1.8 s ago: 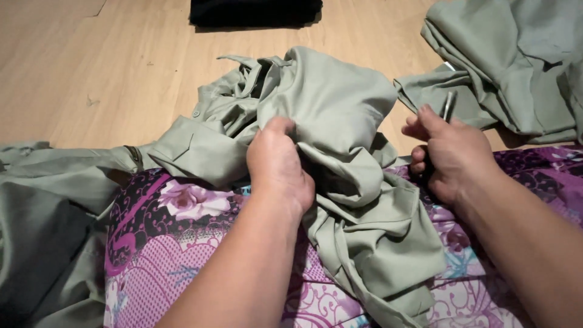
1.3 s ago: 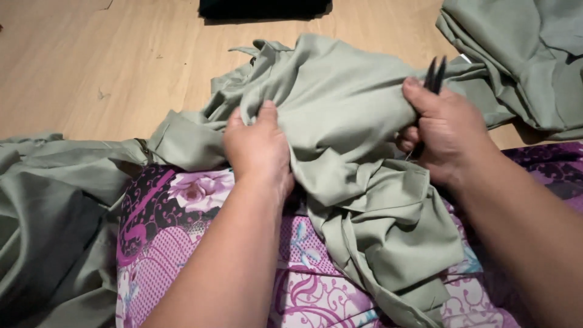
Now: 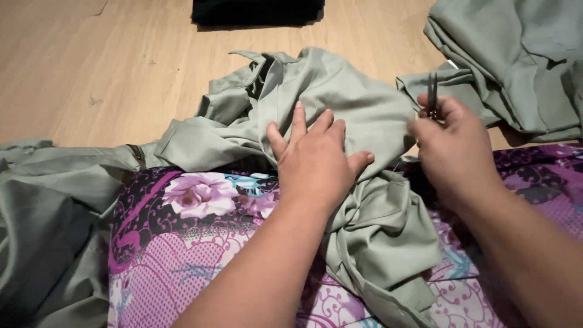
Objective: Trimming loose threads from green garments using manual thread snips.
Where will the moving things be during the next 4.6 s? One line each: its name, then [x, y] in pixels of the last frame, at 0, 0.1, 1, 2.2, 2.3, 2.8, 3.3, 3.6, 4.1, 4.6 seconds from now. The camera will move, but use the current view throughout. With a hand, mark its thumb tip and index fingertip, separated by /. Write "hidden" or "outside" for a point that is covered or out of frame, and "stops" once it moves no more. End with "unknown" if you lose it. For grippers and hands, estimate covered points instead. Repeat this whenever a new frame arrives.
sage green shirt: [351, 137] [357, 137] [337, 135] [343, 134] [349, 133] [294, 133] stops
black thread snips: [432, 105] [437, 119] hidden [427, 118] [429, 115] [427, 119] [424, 118] [405, 126] [405, 120] [429, 112]
left hand: [372, 155]/[342, 129] [372, 158]/[341, 129] [348, 160]/[338, 150] [369, 142]/[339, 115] [373, 141]/[340, 104] [367, 127]/[358, 138] [374, 137]/[367, 141] [370, 138]/[362, 137] [372, 138]/[367, 128] [367, 138]/[364, 138]
right hand: [414, 122]/[415, 102] [419, 119]/[413, 96] [366, 146]/[364, 138] [406, 105]/[408, 125] [411, 102]/[409, 121] [396, 107]/[397, 105] [399, 112]/[398, 118] [380, 126]/[377, 116] [380, 126]/[377, 120] [401, 113]/[399, 115]

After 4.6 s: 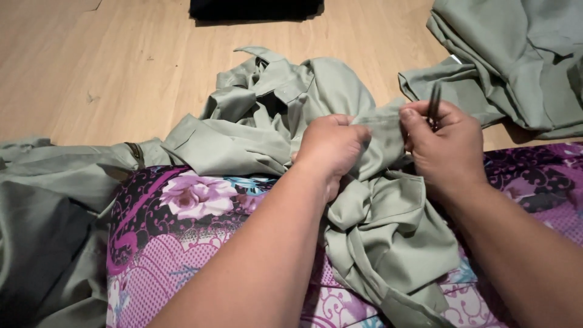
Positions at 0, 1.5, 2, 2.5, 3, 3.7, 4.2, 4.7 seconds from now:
sage green shirt: [296, 132] [293, 135] [294, 132] [296, 131] [334, 141] [339, 140] [333, 132] [332, 128]
black thread snips: [434, 109] [460, 111] [455, 110] [449, 109] [487, 121] [456, 106] [431, 109] [385, 118]
left hand: [370, 136]/[367, 136] [363, 145]/[362, 135] [363, 141]/[363, 139] [362, 137]/[358, 127] [366, 160]/[297, 109] [325, 108]/[333, 121] [276, 62]/[282, 64] [253, 72]/[295, 58]
right hand: [405, 110]/[403, 112] [434, 103]/[434, 111] [403, 127]/[411, 126] [422, 104]/[418, 120] [481, 101]/[492, 96] [409, 115]/[426, 82] [379, 118]/[402, 85] [380, 78]/[379, 123]

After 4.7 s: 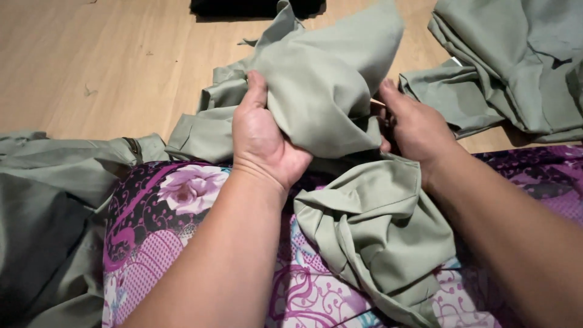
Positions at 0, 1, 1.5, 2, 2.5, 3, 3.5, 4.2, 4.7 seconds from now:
sage green shirt: [332, 128] [346, 133] [332, 138] [324, 123] [331, 131] [323, 137] [295, 122] [307, 120] [310, 111]
black thread snips: [386, 118] [437, 63] [414, 88] [412, 75] [434, 65] [408, 99] hidden hidden [447, 78]
left hand: [254, 69]/[296, 56] [368, 92]/[331, 40] [304, 58]/[318, 73] [284, 13]/[293, 40] [286, 49]/[261, 33] [260, 38]/[284, 59] [189, 47]/[208, 37] [247, 63]/[268, 68] [236, 45]/[246, 65]
right hand: [382, 78]/[380, 123] [405, 40]/[416, 56] [371, 97]/[378, 80] [384, 76]/[386, 82] [401, 56]/[411, 62] [361, 109]/[386, 71] [326, 157]/[324, 129] [305, 159]/[322, 106] [404, 69]/[400, 61]

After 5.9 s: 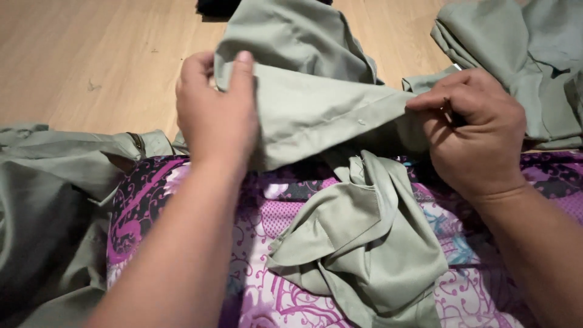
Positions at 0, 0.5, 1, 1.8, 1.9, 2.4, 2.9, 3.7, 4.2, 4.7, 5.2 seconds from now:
sage green shirt: [319, 123] [327, 129] [323, 136] [284, 128] [282, 127] [341, 159] [339, 161] [326, 155] [331, 162] [325, 154] [330, 159]
black thread snips: [448, 109] [450, 114] [427, 92] [399, 65] [403, 72] [426, 114] [455, 116] [449, 121] [436, 127] [422, 133] hidden
left hand: [243, 57]/[221, 61] [330, 160]/[291, 112] [324, 172]/[229, 131] [363, 67]/[361, 102] [366, 61]/[351, 94] [336, 103]/[337, 117] [324, 118]/[328, 126] [275, 116]/[295, 102] [310, 92]/[318, 108] outside [281, 98]/[269, 113]
right hand: [428, 96]/[412, 104] [417, 118]/[406, 111] [425, 126]/[411, 106] [381, 79]/[374, 75] [370, 88]/[369, 88] [386, 110]/[391, 102] [427, 109]/[427, 112] [417, 115]/[436, 93] [377, 115]/[369, 98] [414, 131]/[398, 128] [391, 151]/[375, 136]

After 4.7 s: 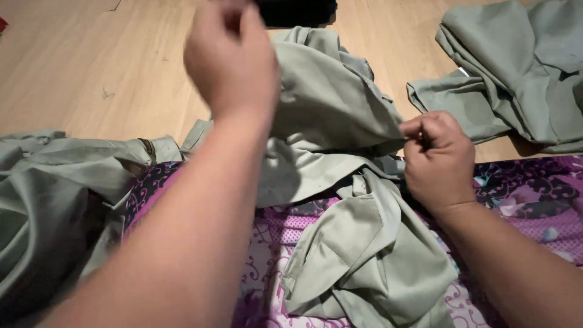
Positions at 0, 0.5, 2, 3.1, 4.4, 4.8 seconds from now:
sage green shirt: [328, 159] [334, 164] [326, 151] [341, 156] [354, 153] [344, 151]
black thread snips: [424, 138] hidden [461, 126] [445, 135] [450, 102] [414, 104]
left hand: [247, 14]/[252, 15] [284, 105]/[273, 119] [281, 113]/[270, 96] [323, 151]/[335, 133] [343, 125]/[345, 133] [325, 124]/[333, 135]
right hand: [415, 137]/[399, 133] [393, 156]/[377, 141] [443, 132]/[428, 120] [423, 135]/[414, 134] [410, 89]/[412, 101] [371, 107]/[371, 104]

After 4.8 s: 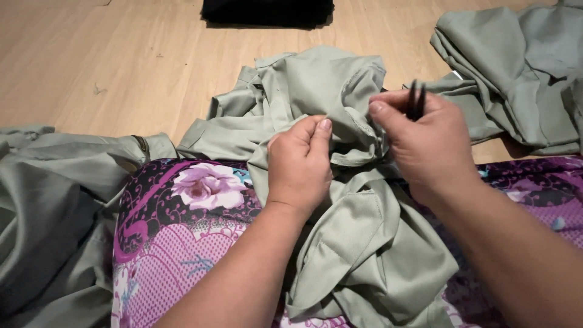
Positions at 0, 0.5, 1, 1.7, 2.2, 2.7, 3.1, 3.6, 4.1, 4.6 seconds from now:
sage green shirt: [344, 150] [344, 153] [343, 149] [361, 156] [361, 167] [367, 176] [381, 179] [378, 193] [371, 186] [366, 177]
black thread snips: [414, 105] [424, 144] [428, 119] [435, 121] [428, 127] [440, 131] [452, 128] [464, 118] [440, 133] [435, 138]
left hand: [325, 123]/[333, 134] [316, 131]/[279, 120] [311, 109]/[313, 123] [369, 132]/[364, 110] [385, 119]/[365, 139] [397, 125]/[389, 135] [400, 131]/[400, 129] [399, 137]/[397, 135] [383, 130]/[398, 126] [385, 124]/[389, 122]
right hand: [371, 107]/[372, 104] [393, 146]/[400, 153] [394, 111]/[399, 123] [406, 111]/[407, 124] [399, 116]/[390, 113] [397, 129]/[411, 129] [417, 119]/[412, 118] [441, 110]/[440, 119] [422, 137]/[412, 126] [419, 144]/[413, 109]

